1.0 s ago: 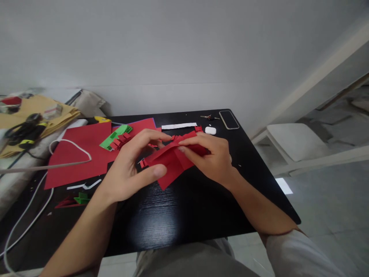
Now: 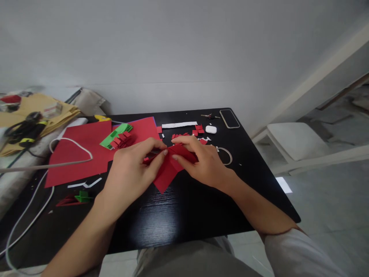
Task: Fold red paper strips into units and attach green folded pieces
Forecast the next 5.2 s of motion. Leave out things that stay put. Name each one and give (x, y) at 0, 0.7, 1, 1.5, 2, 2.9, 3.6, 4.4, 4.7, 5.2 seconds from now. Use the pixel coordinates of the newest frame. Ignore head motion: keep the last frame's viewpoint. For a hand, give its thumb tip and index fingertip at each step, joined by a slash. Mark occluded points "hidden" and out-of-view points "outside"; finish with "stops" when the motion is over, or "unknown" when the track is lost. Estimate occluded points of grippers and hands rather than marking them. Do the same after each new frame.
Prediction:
folded red paper piece: (171, 164) (169, 165) (169, 165) (171, 157) (175, 152) (177, 189) (177, 189) (175, 187) (177, 188) (177, 188)
left hand: (164, 151)/(166, 151) (164, 149)/(165, 151) (163, 150)/(165, 152) (162, 148)/(165, 142) (166, 148)/(167, 137) (169, 174)/(171, 171) (172, 177)/(173, 179) stops
right hand: (175, 156)/(171, 143) (176, 157)/(165, 140) (178, 156)/(166, 140) (177, 148)/(176, 141) (181, 142)/(182, 138) (179, 175)/(176, 177) (183, 178)/(179, 178) (180, 174)/(177, 175) (177, 180)/(177, 166) (179, 184)/(176, 166)

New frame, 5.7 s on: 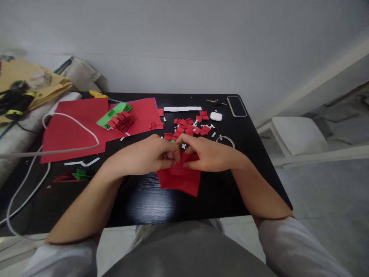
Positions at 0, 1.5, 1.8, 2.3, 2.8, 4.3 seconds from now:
folded red paper piece: (179, 172) (200, 131) (200, 132) (201, 132) (199, 134) (197, 133)
left hand: (171, 162)/(175, 168) (183, 149)/(193, 123) (199, 163)/(196, 123) (180, 151)/(197, 126) (180, 151)/(186, 127) (189, 148)/(196, 121)
right hand: (186, 165)/(177, 154) (189, 130)/(207, 106) (191, 129)/(212, 106) (194, 126)/(216, 104) (196, 126)/(218, 114) (188, 128)/(208, 110)

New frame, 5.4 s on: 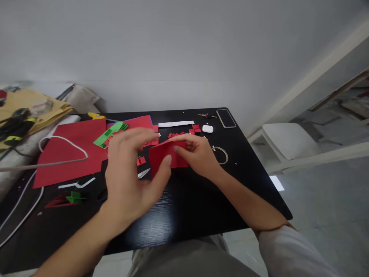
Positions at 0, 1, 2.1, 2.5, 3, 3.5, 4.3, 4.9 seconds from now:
folded red paper piece: (167, 154) (166, 169) (168, 169) (168, 164) (168, 155) (173, 166) (173, 173) (176, 175)
left hand: (163, 155)/(160, 136) (159, 156)/(163, 156) (160, 155)/(162, 158) (168, 148)/(164, 140) (163, 154)/(161, 152) (171, 167)/(168, 167) (174, 175)/(173, 169) (176, 178)/(174, 169)
right hand: (173, 147)/(168, 142) (168, 156)/(165, 154) (176, 161)/(162, 153) (172, 157)/(170, 146) (172, 153)/(173, 145) (176, 171)/(175, 167) (177, 171)/(178, 168) (177, 168)/(179, 168)

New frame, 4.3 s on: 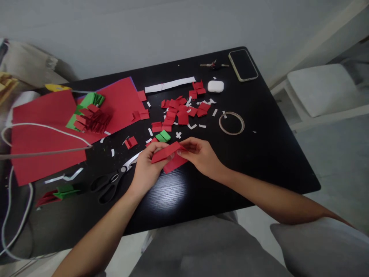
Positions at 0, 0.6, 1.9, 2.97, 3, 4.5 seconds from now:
left hand: (173, 156)/(170, 149) (175, 160)/(171, 149) (169, 152)/(161, 138) (160, 157)/(164, 149) (160, 157)/(164, 150) (170, 147)/(156, 138)
right hand: (175, 152)/(176, 147) (173, 150)/(177, 149) (178, 147)/(177, 150) (181, 149)/(175, 151) (181, 149)/(175, 151) (178, 153)/(186, 145)

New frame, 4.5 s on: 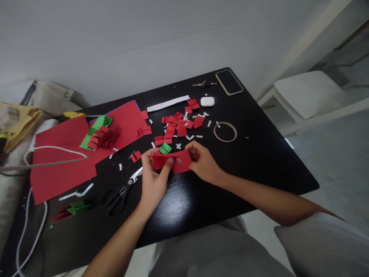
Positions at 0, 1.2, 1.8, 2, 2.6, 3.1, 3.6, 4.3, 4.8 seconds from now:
left hand: (172, 157)/(159, 151) (176, 159)/(165, 150) (174, 160)/(168, 155) (174, 160)/(171, 158) (173, 159)/(169, 156) (169, 158)/(165, 153) (172, 159)/(167, 152) (172, 155)/(172, 157) (170, 158)/(171, 156)
right hand: (179, 163)/(186, 155) (177, 162)/(176, 155) (176, 163)/(178, 154) (177, 162)/(180, 153) (176, 162)/(177, 156) stops

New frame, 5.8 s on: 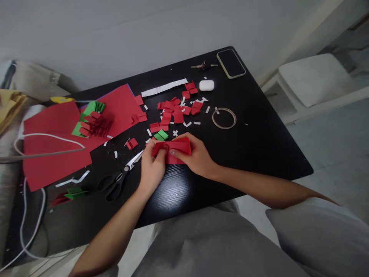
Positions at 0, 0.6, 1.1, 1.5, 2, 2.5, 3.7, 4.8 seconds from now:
left hand: (166, 146)/(166, 149) (167, 143)/(163, 150) (168, 145)/(161, 152) (165, 145)/(167, 149) (165, 145)/(167, 149) (165, 144)/(161, 143) (161, 154)/(159, 144) (162, 149)/(164, 151)
right hand: (171, 151)/(174, 144) (175, 147)/(174, 139) (173, 147)/(175, 139) (172, 148)/(173, 142) (175, 152)/(173, 141) (175, 149)/(174, 135) (178, 148)/(179, 141) (178, 143)/(177, 142)

